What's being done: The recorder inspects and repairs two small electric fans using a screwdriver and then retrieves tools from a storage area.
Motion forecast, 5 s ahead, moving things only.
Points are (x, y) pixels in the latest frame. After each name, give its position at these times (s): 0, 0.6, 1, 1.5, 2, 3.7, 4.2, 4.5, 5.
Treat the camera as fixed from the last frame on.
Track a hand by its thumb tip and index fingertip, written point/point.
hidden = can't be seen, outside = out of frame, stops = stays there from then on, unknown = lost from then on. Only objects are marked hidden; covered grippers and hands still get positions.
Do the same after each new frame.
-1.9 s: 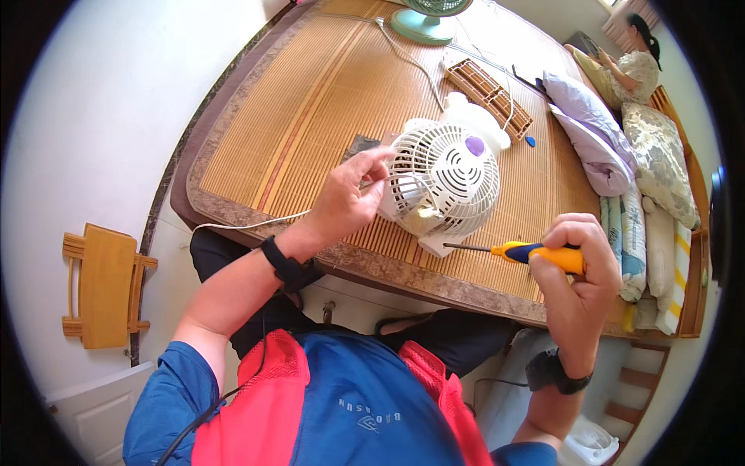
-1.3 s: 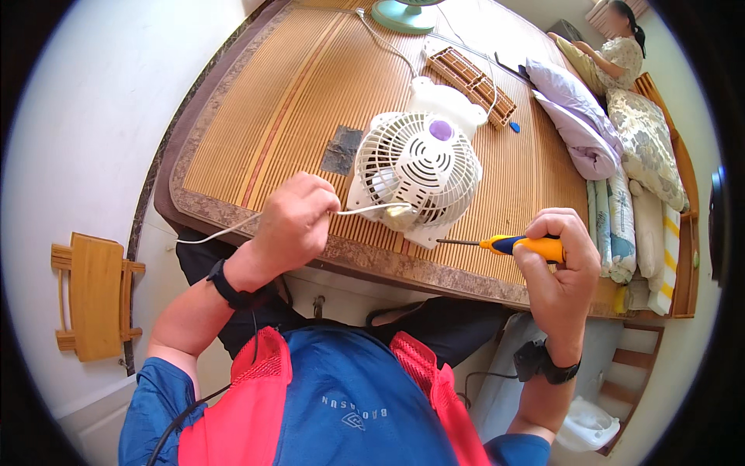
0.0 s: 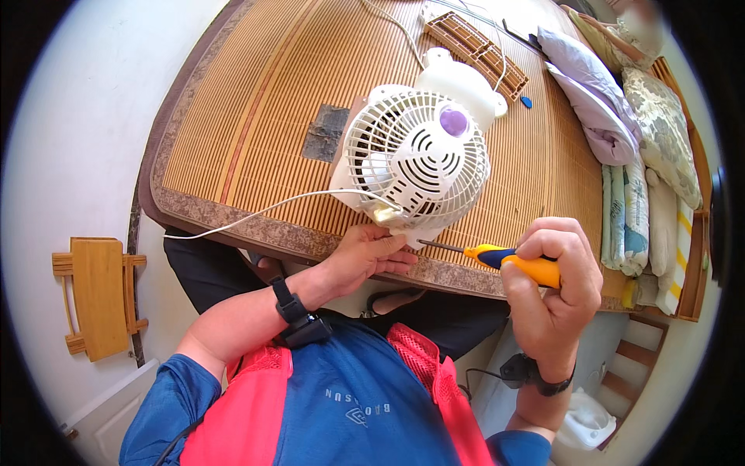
yellow and blue screwdriver: (496, 256) (451, 268) (461, 263) (460, 266) (452, 266) (452, 268) (451, 272) (448, 267) (452, 274)
left hand: (401, 234)/(412, 234) (403, 235)/(413, 236) (408, 232)/(418, 235) (412, 231)/(421, 236) (417, 233)/(425, 236) (409, 225)/(417, 233) (410, 226)/(417, 234) (408, 228)/(416, 236) (404, 228)/(413, 235)
right hand: (520, 262)/(529, 252) (458, 293)/(472, 283) (459, 278)/(483, 260) (467, 288)/(487, 270) (468, 301)/(477, 277) (465, 286)/(483, 265) (457, 275)/(477, 251) (475, 278)/(476, 258) (469, 279)/(472, 267)

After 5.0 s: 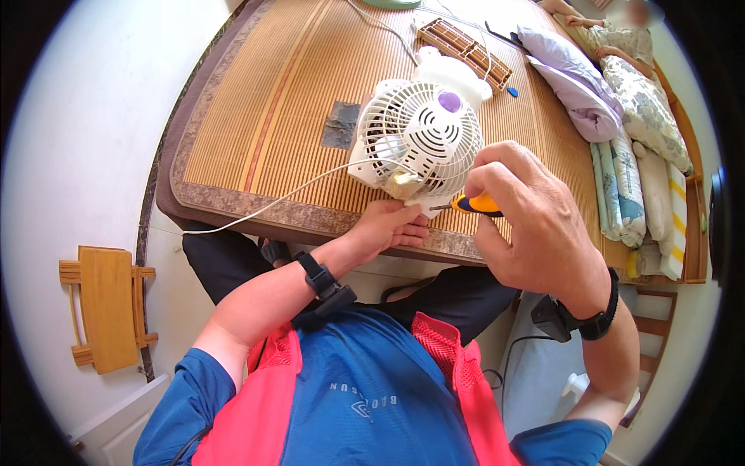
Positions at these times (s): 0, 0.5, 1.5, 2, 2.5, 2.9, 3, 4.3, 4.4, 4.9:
yellow and blue screwdriver: (468, 203) (496, 195) (559, 227) (549, 220) (551, 213) stops
left hand: (416, 205)/(424, 213) (415, 206)/(424, 214) (393, 205)/(398, 205) (380, 219)/(383, 216) (362, 215)/(365, 215) (349, 195)/(353, 188) (351, 192)/(354, 183) (337, 221)/(335, 216) (337, 222)/(336, 217) (254, 277)/(260, 274)
right hand: (483, 206)/(483, 192) (520, 187)/(518, 181) (555, 237)/(559, 236) (539, 232)/(550, 224) (541, 227)/(550, 219) (541, 226)/(550, 221) (541, 227)/(551, 223) (455, 208)/(478, 133) (462, 205)/(479, 133) (406, 249)/(411, 209)

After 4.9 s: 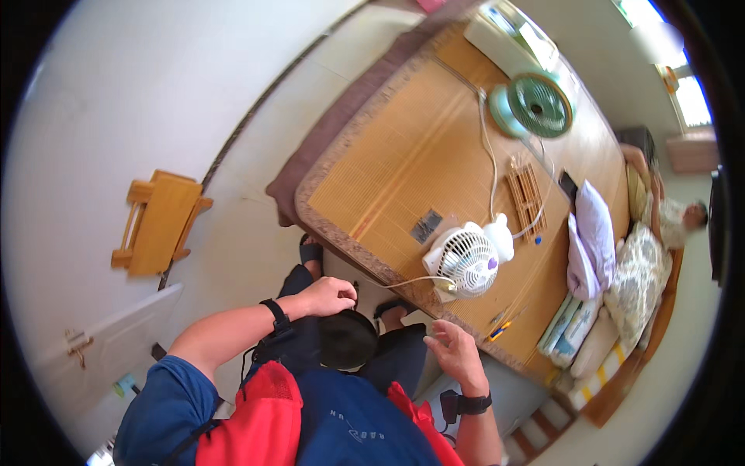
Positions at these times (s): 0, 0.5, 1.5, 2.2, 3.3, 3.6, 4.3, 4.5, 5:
left hand: (352, 302)/(353, 299) (244, 347)/(248, 345) (214, 414)/(218, 411) (167, 435)/(170, 432) (95, 410)/(98, 408) (82, 383)/(85, 382) (38, 297)/(40, 297) (26, 267)/(28, 267) (25, 241)/(26, 240)
right hand: (429, 340)/(438, 323) (346, 306)/(343, 283) (128, 382)/(130, 381) (121, 420)/(123, 419) (82, 389)/(85, 389) (65, 346)/(68, 348) (37, 276)/(39, 278) (32, 254)/(33, 255) (26, 217)/(27, 217)

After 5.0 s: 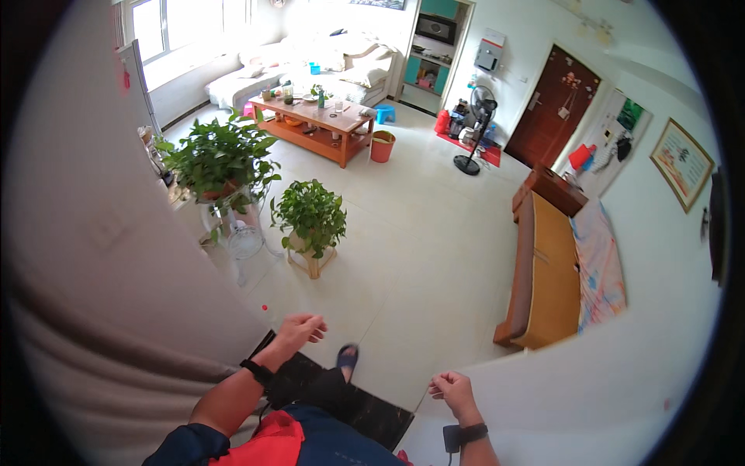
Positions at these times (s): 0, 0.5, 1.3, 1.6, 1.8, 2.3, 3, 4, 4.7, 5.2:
left hand: (322, 317)/(326, 327) (403, 187)/(401, 192) (404, 94)/(403, 97) (420, 69)/(419, 70) (391, 97)/(390, 99) (404, 64)/(403, 66) (418, 47)/(418, 49) (391, 40)/(390, 41) (369, 41)/(366, 42) (367, 45)/(365, 47)
right hand: (435, 376)/(432, 380) (476, 214)/(474, 218) (446, 98)/(446, 101) (439, 85)/(439, 87) (429, 72)/(429, 74) (421, 57)/(421, 59) (422, 47)/(422, 49) (395, 38)/(393, 39) (365, 39)/(361, 40) (356, 48)/(351, 48)

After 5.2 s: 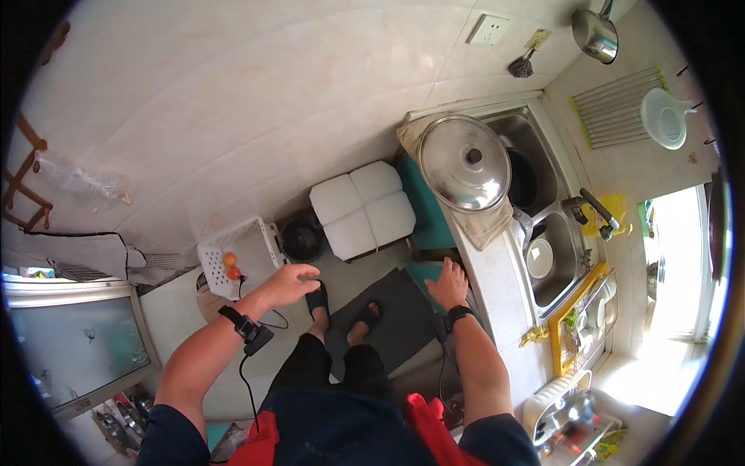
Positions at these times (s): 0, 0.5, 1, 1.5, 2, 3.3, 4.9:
stool with white cushion: (362, 210) (362, 210) (362, 210) (362, 210) (362, 210) (362, 210) (358, 307)
teal cabinet door with metal frame: (428, 277) (438, 318) (442, 320) (454, 324) stops
teal cabinet door with metallic back: (459, 369) (459, 369) (459, 369) (466, 379) (459, 372) (473, 400) hidden
left hand: (318, 284)/(319, 272) (323, 269)/(325, 264) (334, 268)/(335, 266) (330, 268)/(331, 266) (340, 270)/(339, 267) (306, 260)/(308, 261) (333, 316)/(326, 298)
right hand: (430, 282)/(448, 261) (411, 329)/(410, 325) (404, 341)/(404, 337) (455, 348)/(478, 339) (434, 375)/(447, 371) (417, 400)/(422, 397) (422, 298)/(429, 295)

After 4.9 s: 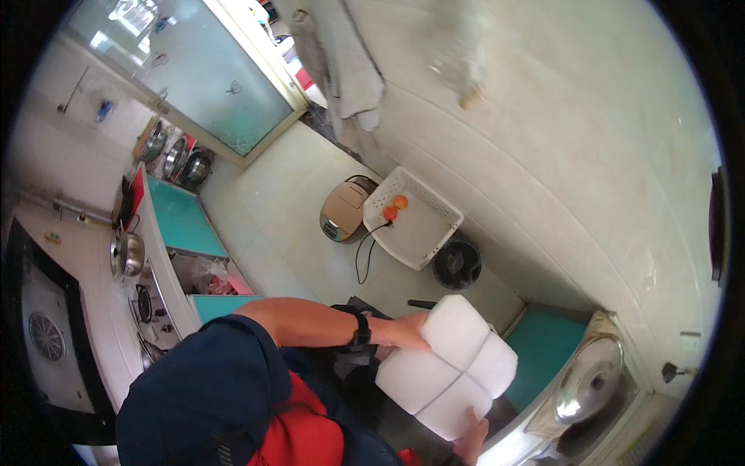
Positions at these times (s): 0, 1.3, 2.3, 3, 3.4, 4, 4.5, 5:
stool with white cushion: (448, 367) (240, 255) (237, 263) stops
wide teal cabinet door: (540, 352) (540, 352) (540, 352) (534, 353) (542, 320) (547, 292) stops
left hand: (431, 351)/(439, 333) (238, 279)/(238, 281) (328, 248)/(329, 248) (398, 278)/(396, 278) (466, 305)/(481, 295) (518, 277)/(533, 259) (520, 269)/(532, 244) (522, 269)/(533, 245)
right hand: (470, 409)/(471, 410) (265, 247)/(273, 244) (487, 383)/(482, 384) (505, 392)/(506, 396) (501, 319)/(500, 329) (505, 340)/(506, 340) (528, 396)/(516, 392) (504, 388)/(498, 390)

